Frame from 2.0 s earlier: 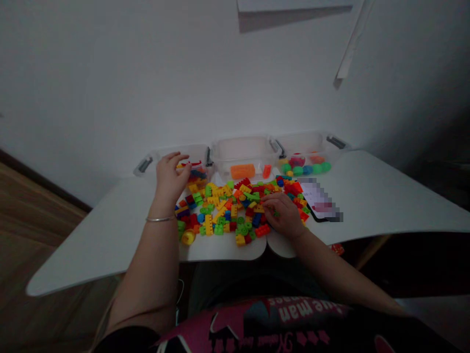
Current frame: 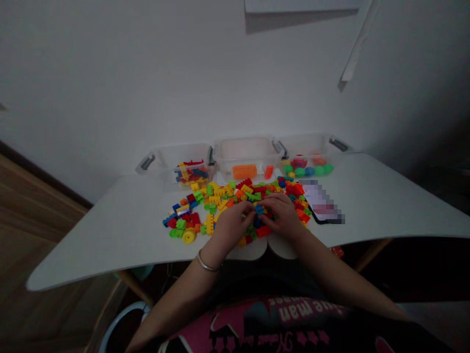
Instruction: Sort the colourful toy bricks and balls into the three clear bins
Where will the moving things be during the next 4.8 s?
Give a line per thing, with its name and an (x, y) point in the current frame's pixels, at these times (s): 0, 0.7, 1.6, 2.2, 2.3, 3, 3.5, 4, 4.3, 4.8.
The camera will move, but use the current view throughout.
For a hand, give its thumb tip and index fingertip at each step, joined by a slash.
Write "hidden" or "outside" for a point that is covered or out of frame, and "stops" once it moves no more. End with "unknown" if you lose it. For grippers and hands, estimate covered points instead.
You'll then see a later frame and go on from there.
light blue round toy piece: (259, 209) (263, 203) (270, 194) (299, 153) (296, 155) (291, 163) (286, 171) stops
left hand: (253, 213)/(255, 213) (252, 236)/(254, 213) (241, 225)/(240, 205) (237, 224)/(236, 207) (239, 225)/(236, 208) (241, 226)/(237, 208) (240, 224)/(237, 206) (184, 215)/(181, 215) (186, 221)/(186, 219) (197, 212)/(198, 212)
right hand: (259, 214)/(257, 206) (264, 207)/(264, 199) (270, 198)/(271, 189) (299, 152)/(298, 150) (299, 154)/(296, 153) (289, 172)/(283, 167) (259, 206)/(252, 201) stops

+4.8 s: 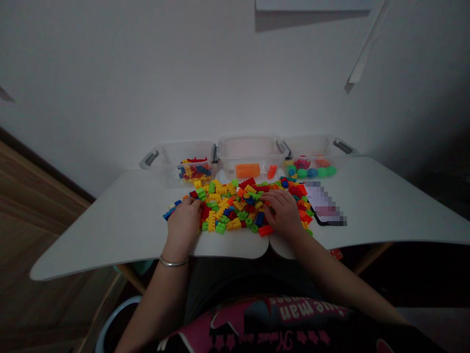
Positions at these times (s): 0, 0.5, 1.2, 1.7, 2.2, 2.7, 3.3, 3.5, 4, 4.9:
red round toy piece: hidden (202, 195) (214, 199) (253, 210) (271, 200) (321, 147) (298, 162) (299, 163) (297, 170) (297, 170)
left hand: (201, 209)/(202, 208) (204, 204)/(208, 202) (210, 200)/(211, 200) (244, 211)/(246, 210) (239, 215)/(238, 205) (222, 216)/(216, 200) (224, 213)/(221, 200) stops
right hand: (266, 205)/(259, 200) (266, 206)/(259, 201) (268, 204)/(261, 200) (262, 211)/(255, 202) (268, 204)/(264, 196) (316, 150)/(315, 145) (303, 156)/(300, 159) (303, 156)/(301, 160) (313, 148)/(307, 144) (263, 197)/(265, 198)

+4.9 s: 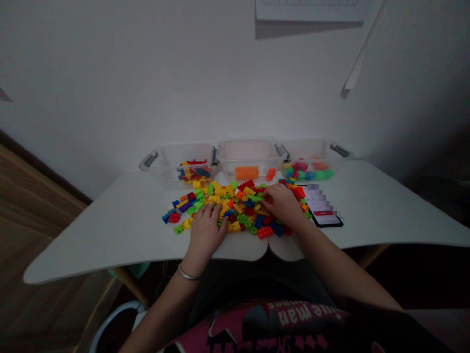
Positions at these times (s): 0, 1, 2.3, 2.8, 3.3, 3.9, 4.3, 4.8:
green toy brick: (259, 198) (267, 166) hidden (261, 177) stops
long yellow toy brick: (249, 192) (249, 192) (249, 192) (249, 192) (249, 190) (267, 156) (268, 158) (267, 170)
right hand: (262, 199)/(264, 200) (271, 157)/(271, 160) (253, 185)/(246, 180) (252, 191)/(242, 188) (251, 190)/(245, 188) (274, 156)/(270, 151) (274, 152)/(272, 152) (272, 156)/(268, 160)

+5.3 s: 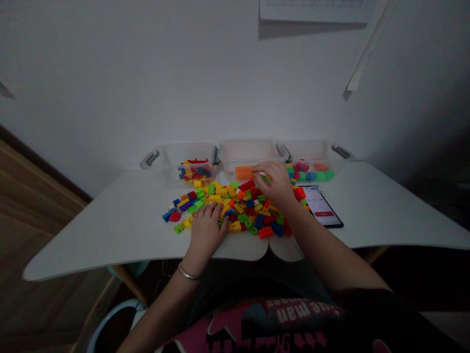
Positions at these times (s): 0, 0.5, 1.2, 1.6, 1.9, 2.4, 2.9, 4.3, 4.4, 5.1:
small yellow-orange toy brick: hidden hidden hidden hidden (248, 205) (259, 199) (244, 195) (211, 175) hidden hidden
left hand: (226, 216)/(222, 205) (226, 216)/(223, 205) (226, 215)/(224, 203) (237, 213)/(237, 200) (248, 209)/(252, 203) (260, 203)/(260, 200) (244, 199)/(247, 195) (216, 175)/(212, 159) (216, 174)/(216, 161) (244, 222)/(245, 214)
right hand: (257, 174)/(251, 173) (245, 199)/(247, 198) (259, 202)/(258, 202) (257, 205)/(255, 205) (259, 204)/(257, 205) (262, 204)/(259, 207) (266, 204)/(260, 202) (277, 205)/(269, 204) stops

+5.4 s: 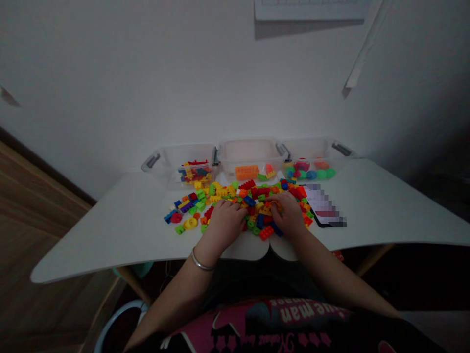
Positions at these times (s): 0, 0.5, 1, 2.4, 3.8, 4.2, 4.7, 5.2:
small green toy brick: hidden (237, 201) (189, 158) hidden hidden hidden hidden hidden
small green toy brick: hidden hidden hidden (248, 220) (198, 158) hidden hidden hidden
left hand: (244, 220)/(246, 216) (240, 205)/(244, 195) (194, 160)/(195, 152) (249, 223)/(252, 216) (197, 160)/(202, 153) (206, 166)/(207, 164) (209, 168)/(210, 160) (257, 228)/(257, 223)

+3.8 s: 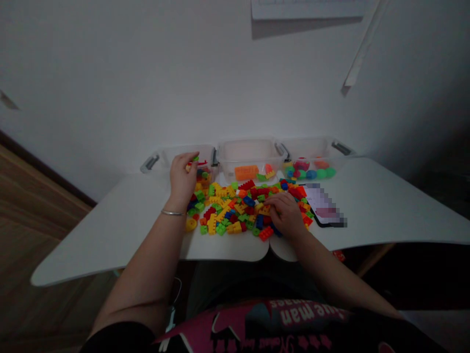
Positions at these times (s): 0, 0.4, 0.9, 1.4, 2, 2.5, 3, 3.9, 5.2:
small green toy brick: hidden hidden hidden hidden hidden (242, 215) (181, 138) (200, 172) (200, 173)
left hand: (195, 161)/(200, 154) (204, 167)/(205, 165) (207, 169)/(209, 161) (256, 229)/(256, 224) (258, 226)/(258, 225) (249, 214)/(252, 212) (179, 142)/(180, 141) (197, 165)/(194, 169) (230, 207)/(234, 207)

